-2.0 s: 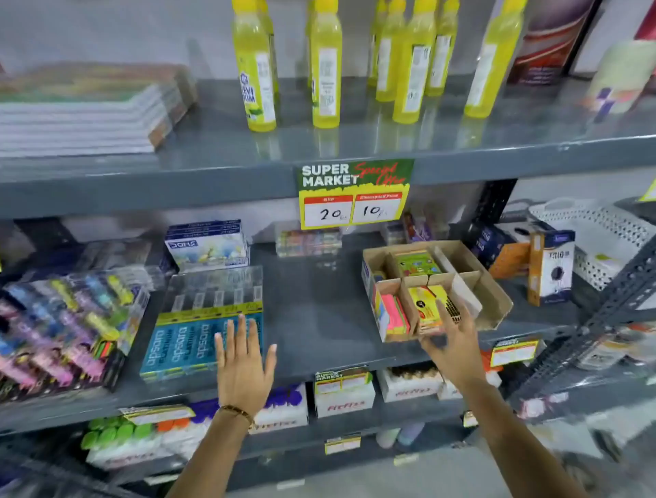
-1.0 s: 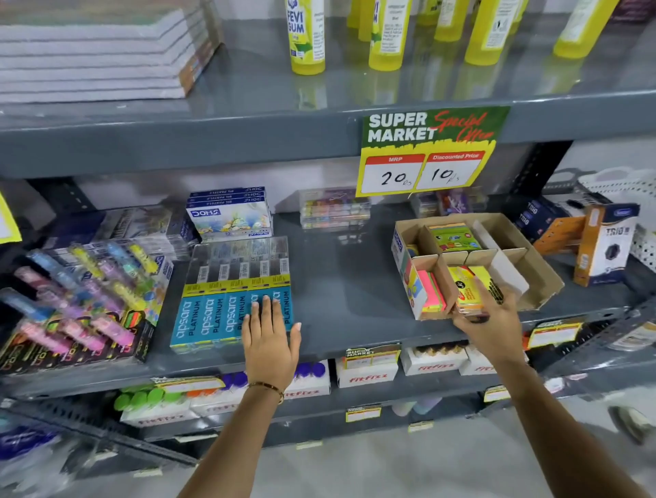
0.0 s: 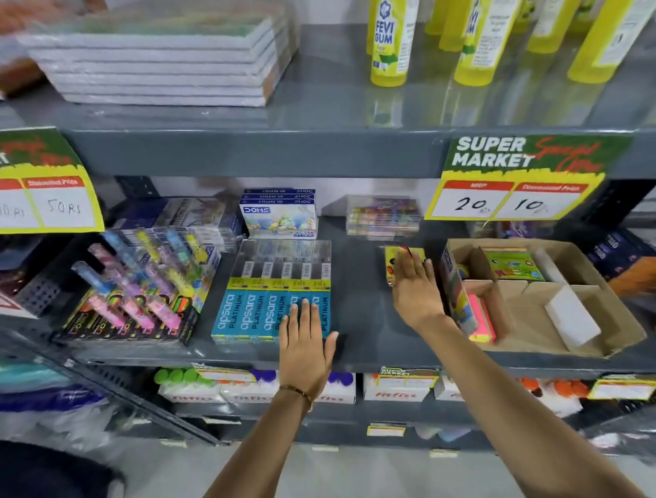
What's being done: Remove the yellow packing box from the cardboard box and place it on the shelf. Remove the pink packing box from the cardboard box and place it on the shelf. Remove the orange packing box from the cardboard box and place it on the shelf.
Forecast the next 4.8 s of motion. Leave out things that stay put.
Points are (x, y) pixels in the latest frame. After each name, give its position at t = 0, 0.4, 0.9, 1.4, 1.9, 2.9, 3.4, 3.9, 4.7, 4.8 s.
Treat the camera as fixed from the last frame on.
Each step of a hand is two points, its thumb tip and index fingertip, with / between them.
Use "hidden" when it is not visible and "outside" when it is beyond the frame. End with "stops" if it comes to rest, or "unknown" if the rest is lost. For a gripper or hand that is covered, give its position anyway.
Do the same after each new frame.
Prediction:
yellow packing box: (404, 263) (373, 322) (374, 339) (374, 339) (374, 339) (374, 339) hidden hidden hidden hidden
orange packing box: hidden (408, 269) (407, 267) (427, 329) (423, 341) stops
pink packing box: hidden hidden hidden (409, 271) (406, 269) (361, 288) stops
yellow packing box: hidden hidden hidden hidden hidden (408, 272) (371, 333) stops
right hand: (399, 281)/(401, 250) (385, 361)/(365, 340) (417, 289)/(397, 259) (446, 385)/(427, 350) (414, 290)/(402, 257) (422, 294)/(405, 278) (389, 386)/(369, 357) (375, 375)/(368, 358) (415, 294)/(410, 262) (417, 293)/(404, 265)

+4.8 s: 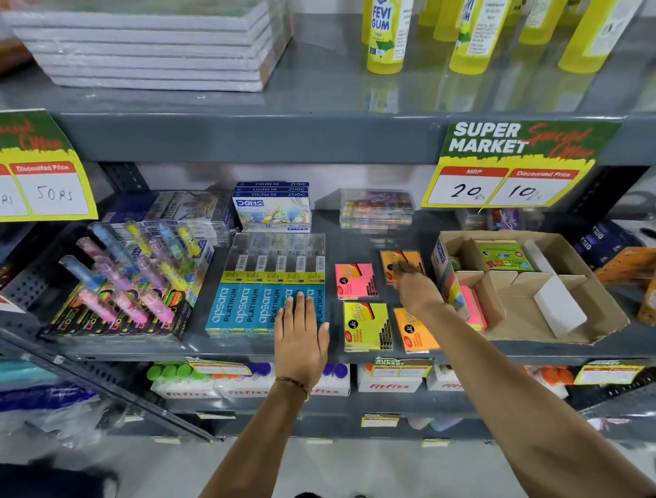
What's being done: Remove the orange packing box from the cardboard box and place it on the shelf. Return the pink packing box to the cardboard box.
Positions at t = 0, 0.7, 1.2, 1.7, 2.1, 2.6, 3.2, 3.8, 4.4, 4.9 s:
orange packing box: (401, 264) (420, 324) (412, 325) (423, 327) (423, 327) (423, 327) (423, 327) (423, 327) (420, 323) (423, 328)
pink packing box: hidden (404, 271) (404, 271) (400, 264) (353, 276) (357, 270) (526, 311) (522, 313) stops
left hand: (322, 316)/(305, 302) (323, 316)/(306, 306) (323, 316)/(306, 307) (322, 315)/(305, 307) (321, 317)/(306, 307) (326, 321)/(310, 303) (379, 332)/(364, 316) (383, 324)/(363, 319) stops
right hand: (410, 285)/(398, 258) (441, 372)/(417, 344) (410, 325)/(414, 307) (381, 273)/(407, 271) (335, 292)/(362, 282) (342, 285)/(361, 275) (505, 331)/(535, 310) (511, 316)/(527, 294) (402, 341)/(423, 322) (412, 350)/(420, 337)

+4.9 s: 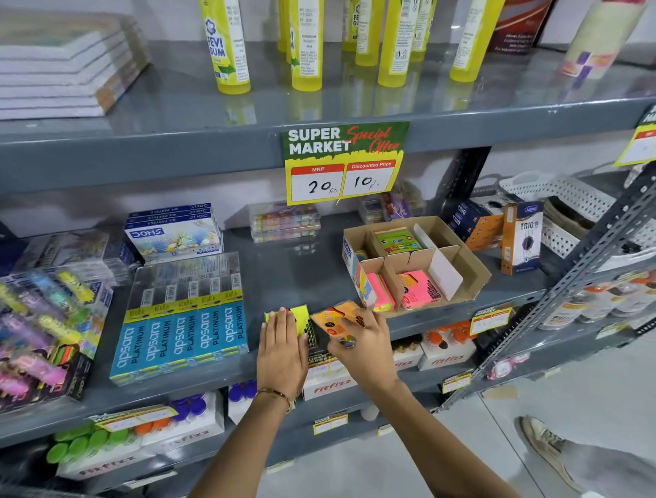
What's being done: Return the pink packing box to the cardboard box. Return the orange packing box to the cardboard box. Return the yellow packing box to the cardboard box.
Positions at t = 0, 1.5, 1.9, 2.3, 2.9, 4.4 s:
yellow packing box: (294, 322) (294, 322) (294, 322) (294, 322) (294, 322) (413, 277)
orange packing box: (340, 319) (421, 278) (415, 282) (414, 283) (417, 283) hidden
left hand: (301, 324)/(287, 324) (302, 325)/(287, 326) (302, 324)/(287, 327) (304, 329)/(289, 321) (254, 311)/(241, 301) (317, 321)/(305, 305)
right hand: (334, 342)/(340, 329) (411, 296)/(426, 276) (401, 304)/(414, 282) (425, 299)/(415, 287) (304, 318)/(315, 297) (399, 297)/(412, 279)

